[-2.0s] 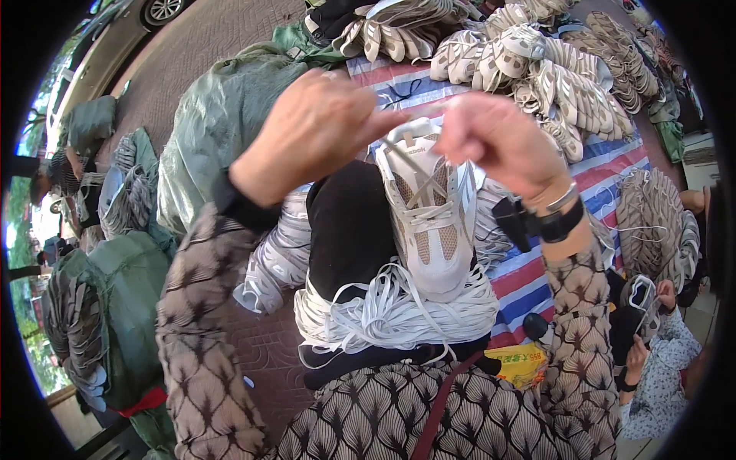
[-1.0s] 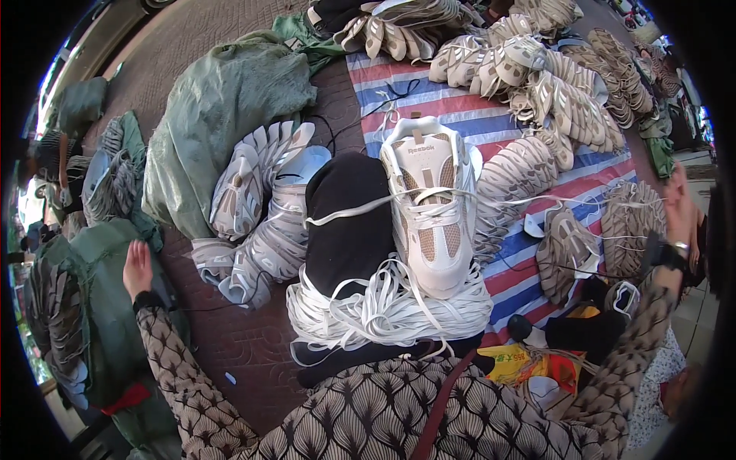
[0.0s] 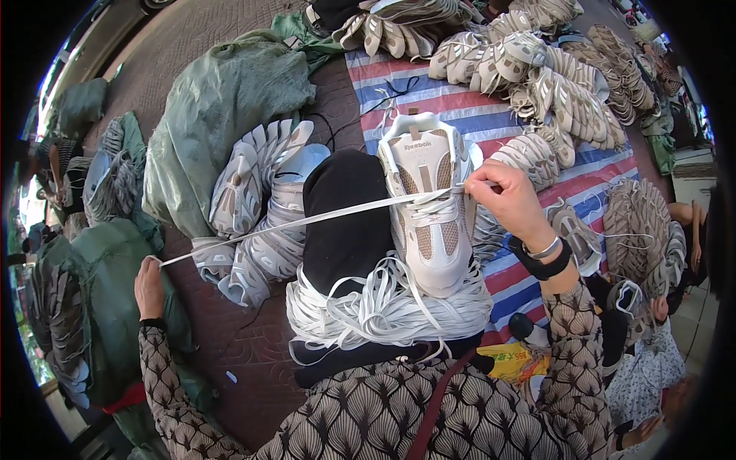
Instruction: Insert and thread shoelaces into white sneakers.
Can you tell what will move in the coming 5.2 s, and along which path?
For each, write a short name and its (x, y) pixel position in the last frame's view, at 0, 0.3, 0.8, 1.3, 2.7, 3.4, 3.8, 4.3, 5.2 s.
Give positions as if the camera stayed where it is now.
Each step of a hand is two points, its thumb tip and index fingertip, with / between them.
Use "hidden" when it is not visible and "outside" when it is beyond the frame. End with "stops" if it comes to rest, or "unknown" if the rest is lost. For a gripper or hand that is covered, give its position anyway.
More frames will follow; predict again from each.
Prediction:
white shoelace: (423, 199) (427, 199) (425, 220) (431, 199) (432, 208) (425, 199) (430, 197) (436, 204) (450, 120)
white and beige sneaker upper: (429, 207) (435, 207) (431, 202) (434, 207) (432, 212) (431, 206) (431, 206) (437, 208) (442, 216)
left hand: (157, 268)/(159, 263) (154, 283)/(153, 279) (130, 266)/(130, 257) (388, 201)/(382, 199) (397, 213)/(387, 201) (407, 74)/(400, 71) outside (408, 182)/(406, 171) (441, 207)/(436, 199)
right hand: (473, 187)/(473, 190) (469, 188)/(473, 186) (402, 272)/(391, 253) (473, 182)/(467, 166) (473, 209)/(479, 197) (401, 64)/(400, 85) (428, 7)/(414, 20) (454, 15)/(439, 26) (473, 32)/(450, 39)

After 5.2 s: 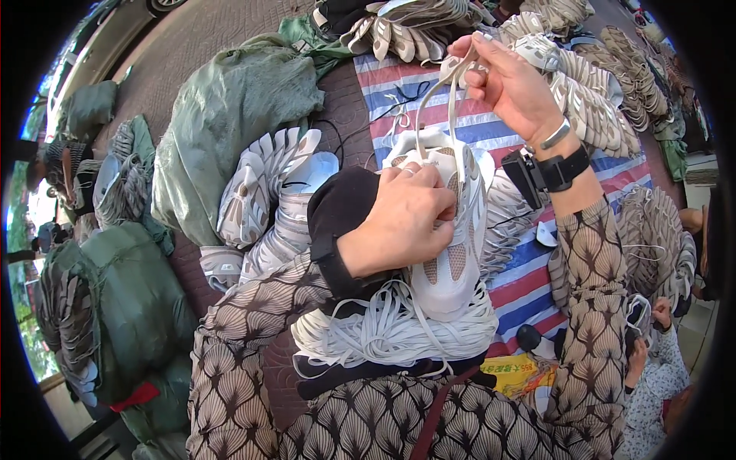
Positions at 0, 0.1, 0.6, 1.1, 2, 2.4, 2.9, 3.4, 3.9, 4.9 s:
white shoelace: (453, 138) (452, 138) (427, 222) (450, 136) (442, 218) (448, 219) (448, 219) (441, 227) (434, 218) (435, 220)
left hand: (443, 228)/(438, 220) (436, 230)/(431, 222) (369, 209)/(379, 203) (440, 232)/(440, 219) (418, 224)/(412, 209) (414, 211)/(407, 205) (432, 221)/(424, 212) (405, 249)/(405, 238) (388, 211)/(393, 204) (428, 162)/(422, 152)
right hand: (478, 40)/(454, 48) (487, 40)/(461, 48) (482, 36)/(455, 41) (507, 20)/(484, 21) (461, 13)/(453, 30) (447, 112)/(440, 130) (449, 121)/(435, 134) (424, 172)/(419, 164) (450, 133)/(448, 122) (430, 86)/(442, 88)

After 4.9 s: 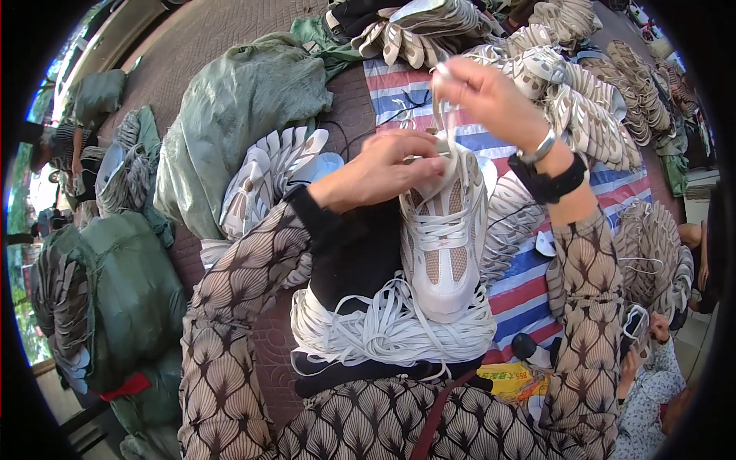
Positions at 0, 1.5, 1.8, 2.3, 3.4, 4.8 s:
left hand: (436, 164)/(430, 154) (242, 53)/(286, 55) (134, 179)/(141, 163) (159, 224)/(160, 216) (398, 214)/(392, 215) (403, 139)/(401, 140)
right hand: (440, 91)/(451, 95) (626, 114)/(634, 134) (667, 174)/(669, 179) (644, 198)/(639, 190) unknown

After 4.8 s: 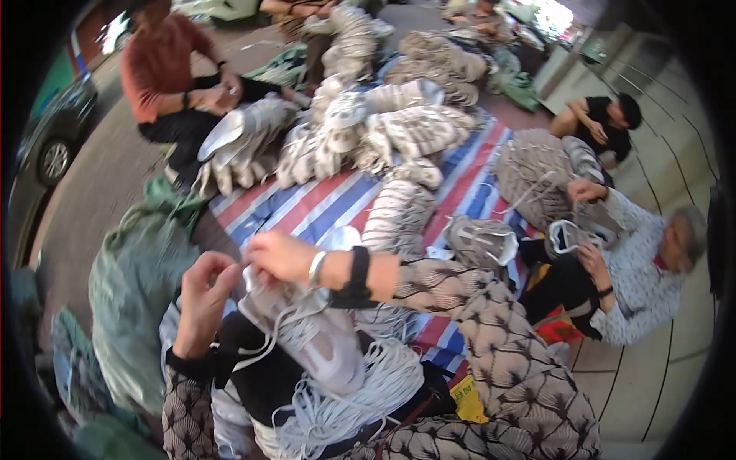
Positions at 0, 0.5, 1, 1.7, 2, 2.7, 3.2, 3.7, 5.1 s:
white shoelace: (294, 322) (294, 317) (294, 310) (305, 312) (302, 313) (285, 318) (295, 312) (302, 318) (295, 308)
white and beige sneaker upper: (311, 333) (311, 333) (311, 333) (307, 323) (307, 322) (296, 325) (301, 322) (300, 326) (299, 333)
left hand: (238, 275)/(238, 276) (225, 252)/(219, 244) (111, 141)/(121, 139) (279, 317)/(273, 311) (280, 310)/(274, 308) (279, 339)/(272, 334) (267, 321)/(263, 313) (297, 302)/(292, 300) (238, 241)/(269, 252)
right hand: (246, 256)/(245, 265) (227, 248)/(224, 257) (206, 195)/(206, 206) (246, 175)/(249, 189) (256, 181)/(257, 202) (258, 199)/(264, 221) (277, 149)/(273, 164) (270, 154)/(266, 170) (318, 175)/(323, 167)

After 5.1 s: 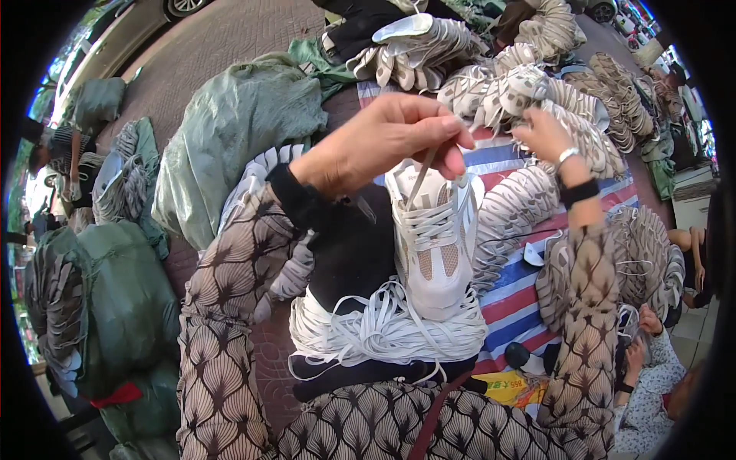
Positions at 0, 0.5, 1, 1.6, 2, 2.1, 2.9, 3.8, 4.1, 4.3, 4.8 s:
white shoelace: (429, 219) (430, 228) (368, 223) (426, 222) (420, 227) (427, 227) (424, 222) (420, 220) (422, 218) (421, 219) (414, 198)
white and beige sneaker upper: (434, 238) (434, 238) (434, 238) (434, 238) (434, 238) (434, 238) (414, 244) (425, 244) (429, 245) (430, 245) (440, 256)
left hand: (458, 122)/(470, 152) (412, 176)/(405, 193) (352, 216)/(342, 231) (303, 242)/(302, 173) (369, 286)/(366, 281) (383, 291)/(381, 283) (410, 225)/(406, 219) (406, 199)/(403, 195) (413, 202)/(405, 198) (412, 199)/(402, 195) (461, 342)/(499, 334)
right hand: (505, 119)/(508, 115) (499, 186)/(497, 206) (392, 241)/(394, 252) (346, 285)/(366, 290) (378, 302)/(386, 301) (385, 304)/(389, 301) (445, 228)/(434, 218) (448, 207)/(430, 201) (441, 208)/(434, 192) (433, 202)/(429, 185) (599, 201)/(596, 183)

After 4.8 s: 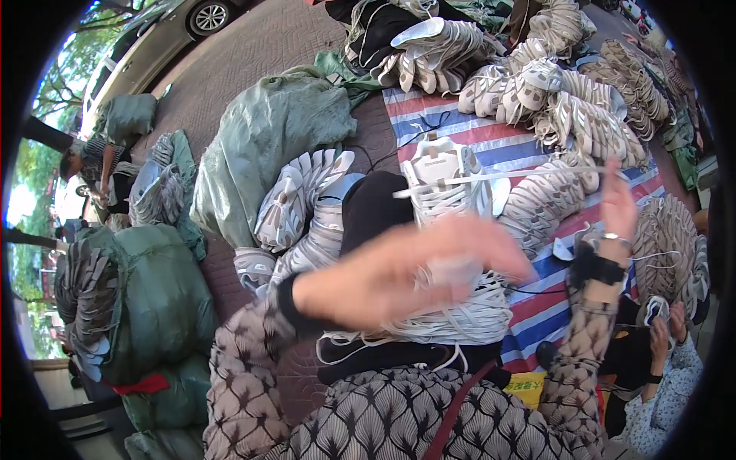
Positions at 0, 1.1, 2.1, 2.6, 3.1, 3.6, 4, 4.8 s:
white shoelace: (444, 193) (445, 211) (418, 182) (439, 200) (447, 199) (448, 202) stops
white and beige sneaker upper: (446, 207) (450, 221) (451, 218) (451, 218) (451, 218) (451, 218) (453, 222) (456, 222)
left hand: (471, 289)/(509, 282) (445, 162)/(454, 157) (273, 204)/(266, 184) (402, 199)/(396, 222) (362, 204)/(363, 221) (453, 247)/(427, 242) (432, 192)/(431, 184) (432, 188)/(430, 181)
right hand: (620, 184)/(616, 166) (477, 169)/(468, 165) (400, 162)/(383, 150) (493, 168)/(471, 146) (558, 194)/(550, 177) (459, 234)/(454, 232) (465, 182)/(465, 178) (458, 180)/(457, 171)

